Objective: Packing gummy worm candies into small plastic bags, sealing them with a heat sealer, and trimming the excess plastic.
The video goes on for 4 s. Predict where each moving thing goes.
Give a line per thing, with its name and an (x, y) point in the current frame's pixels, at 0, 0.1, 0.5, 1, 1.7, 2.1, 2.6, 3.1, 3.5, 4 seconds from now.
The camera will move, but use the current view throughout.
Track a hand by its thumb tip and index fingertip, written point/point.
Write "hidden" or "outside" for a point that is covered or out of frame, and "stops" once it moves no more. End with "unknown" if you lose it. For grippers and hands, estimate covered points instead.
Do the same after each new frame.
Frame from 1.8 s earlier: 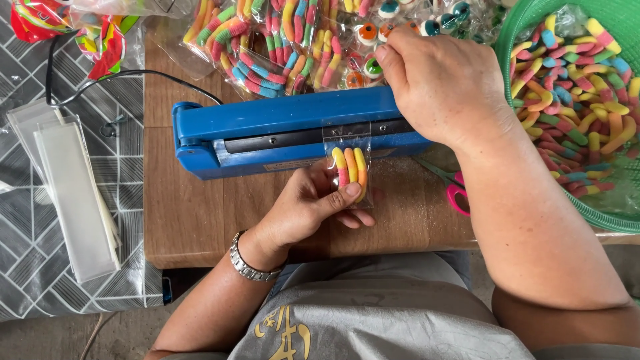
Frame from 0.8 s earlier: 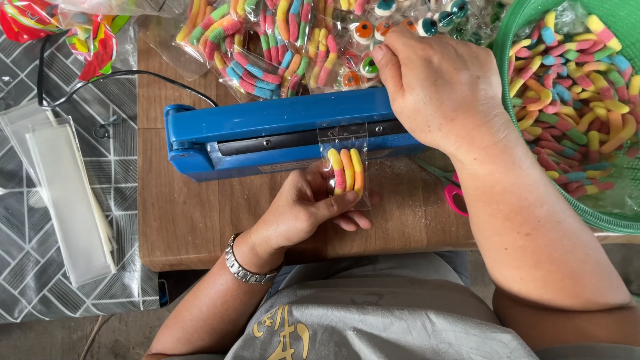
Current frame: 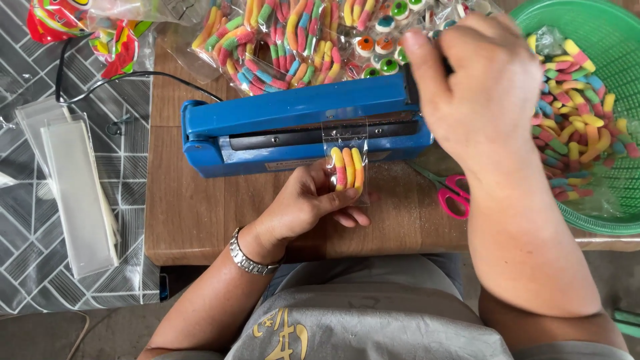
blue heat sealer arm with black handle: (338, 99) (347, 95) (354, 83) stops
narrow clear plastic bag with yellow gummy worms: (346, 163) (346, 162) (346, 159) (344, 157) (346, 160) (346, 160) (346, 159) (346, 158) (356, 159) (374, 173)
left hand: (357, 193)/(361, 188) (357, 192)/(360, 185) (358, 192)/(364, 188) (355, 194)/(361, 181) (357, 194)/(363, 184) (357, 193)/(362, 187) (358, 194)/(361, 186) (358, 194)/(361, 187) (363, 204)/(371, 192) (378, 216)/(380, 210)
right hand: (410, 33)/(451, 75) (437, 28)/(455, 51) (399, 148)/(428, 107) (337, 194)/(354, 115) (349, 185)/(355, 112) (370, 119)/(392, 112) (370, 116)/(371, 113) (366, 117)/(372, 110) (378, 136)/(403, 110) (378, 183)/(406, 124)

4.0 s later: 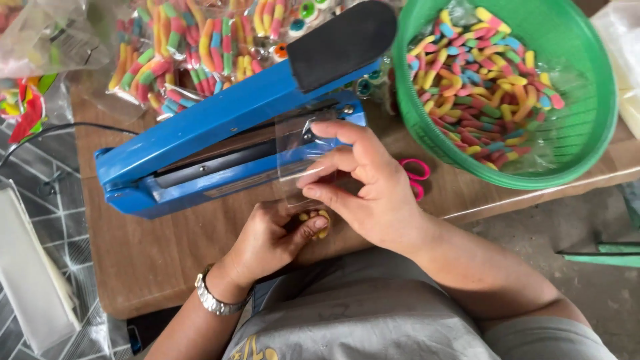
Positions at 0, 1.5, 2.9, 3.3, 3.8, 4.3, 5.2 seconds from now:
narrow clear plastic bag with yellow gummy worms: (305, 182) (338, 180) (330, 187) (331, 189) (332, 195) (334, 194) (321, 201)
bunch of pink, blue and orange gummy worms: hidden hidden (459, 53) (431, 106) (404, 107) (371, 119) (329, 157)
left hand: (323, 222)/(326, 214) (332, 162)/(332, 155) (329, 162)/(329, 159) (328, 167)/(337, 158) (333, 171)/(336, 173) (337, 170)/(343, 153) (323, 176)/(329, 156)
right hand: (306, 192)/(317, 130) (473, 92)/(461, 89) (453, 47)/(461, 42) (413, 88)/(438, 83) (392, 100)/(405, 78) (362, 98)/(367, 100) (332, 143)/(320, 133)

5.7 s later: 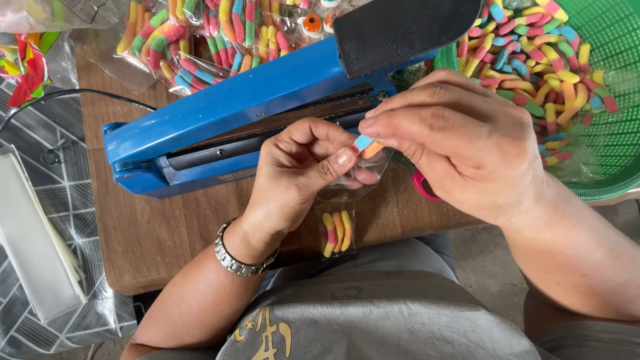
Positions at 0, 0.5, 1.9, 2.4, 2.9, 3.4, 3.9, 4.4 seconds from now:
bunch of pink, blue and orange gummy worms: (368, 146) (369, 169) (376, 158) (376, 158) (379, 158) (378, 159) (384, 160) (372, 162)
left hand: (353, 158)/(354, 149) (360, 167)/(344, 163) (364, 172)/(350, 163) (365, 173)/(353, 162) (366, 170)/(353, 163) (368, 169)/(356, 162) (375, 178)/(358, 159) (377, 183)/(361, 135)
right hand: (380, 132)/(372, 128) (373, 152)/(357, 133) (392, 130)/(409, 128) (380, 134)/(405, 126) (400, 127)/(431, 123) (391, 148)/(415, 133) (406, 130)/(406, 128) (392, 147)/(389, 140)

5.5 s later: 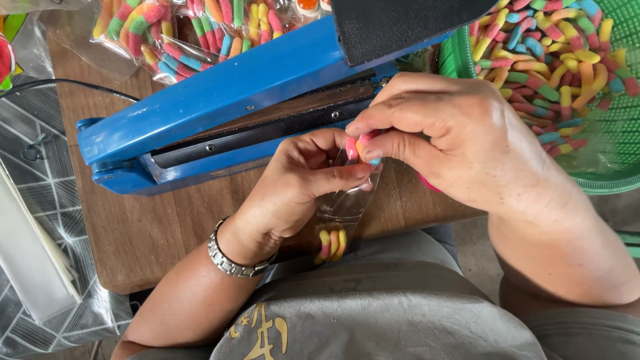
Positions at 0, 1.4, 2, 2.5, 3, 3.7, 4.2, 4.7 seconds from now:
narrow clear plastic bag with yellow gummy worms: (344, 205) (347, 209) (351, 207) (347, 206) (346, 208) (349, 208) (344, 215) (344, 220)
bunch of pink, blue and orange gummy worms: (363, 149) (375, 154) (366, 151) (358, 155) (356, 163) (359, 158) (343, 165) (337, 165)
left hand: (369, 176)/(367, 157) (378, 181)/(379, 170) (374, 171)/(379, 159) (370, 171)/(370, 140) (357, 158)/(366, 117) (379, 180)/(376, 154) (375, 176)/(364, 109) (366, 179)/(364, 113)
right hand: (357, 145)/(351, 130) (377, 134)/(384, 125) (364, 126)/(382, 119) (362, 139)/(378, 125) (359, 156)/(369, 135) (363, 146)/(375, 135) (355, 155)/(348, 152) (344, 160)/(350, 164)

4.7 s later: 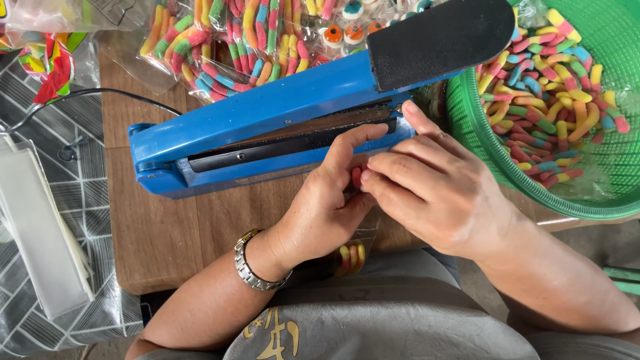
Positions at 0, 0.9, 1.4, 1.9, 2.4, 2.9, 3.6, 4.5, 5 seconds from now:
narrow clear plastic bag with yellow gummy worms: (360, 228) (377, 214) (380, 207) (377, 207) (376, 203) (377, 205) (366, 191) (345, 234) (320, 198)
bunch of pink, blue and orange gummy worms: (357, 177) (389, 181) (386, 174) (384, 180) (383, 180) (384, 183) (372, 170) (346, 219) (309, 183)
left hand: (381, 192)/(383, 133) (395, 200)/(406, 170) (389, 194)/(403, 186) (391, 195)/(404, 188) (385, 182)/(396, 189) (398, 207)/(406, 190) (383, 180)/(393, 172) (353, 236)/(336, 205) (327, 190)/(331, 191)
right hand: (367, 172)/(371, 175) (396, 170)/(411, 159) (386, 177)/(415, 168) (393, 180)/(399, 164) (386, 175)/(401, 166) (394, 166)/(395, 158) (403, 151)/(412, 132) (369, 172)/(393, 163) (305, 230)/(301, 170)

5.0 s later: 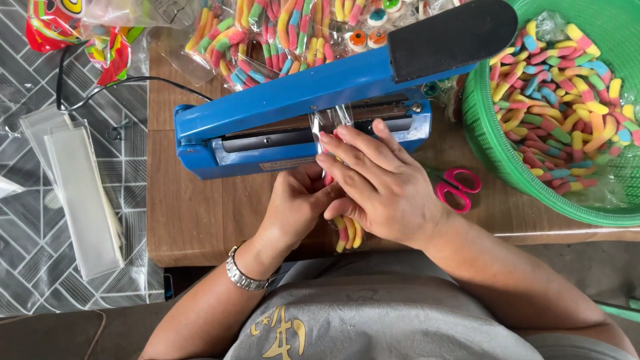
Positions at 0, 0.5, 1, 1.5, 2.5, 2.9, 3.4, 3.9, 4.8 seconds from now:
blue heat sealer arm with black handle: (341, 83) (341, 83) (341, 83) (331, 102) (323, 110) (322, 109) (321, 109) (319, 110) (326, 107)
narrow clear plastic bag with yellow gummy worms: (338, 185) (343, 196) stops
bunch of pink, blue and orange gummy worms: (328, 172) (334, 154) (336, 154) (337, 151) (337, 160) stops
left hand: (344, 180)/(348, 182) (339, 180)/(351, 174) (343, 177)/(354, 172) (345, 177)/(351, 178) (352, 200)/(351, 190) (353, 199)/(354, 188) (353, 198)/(355, 188) (352, 198)/(357, 185) (347, 188)/(352, 181)
right hand: (323, 210)/(323, 156) (326, 172)/(324, 108) (383, 232)/(376, 153) (381, 28)/(401, 2) (379, 52)/(387, 57) (379, 51)/(388, 58) (378, 51)/(387, 58) (378, 51)/(390, 58) (385, 35)/(405, 48)

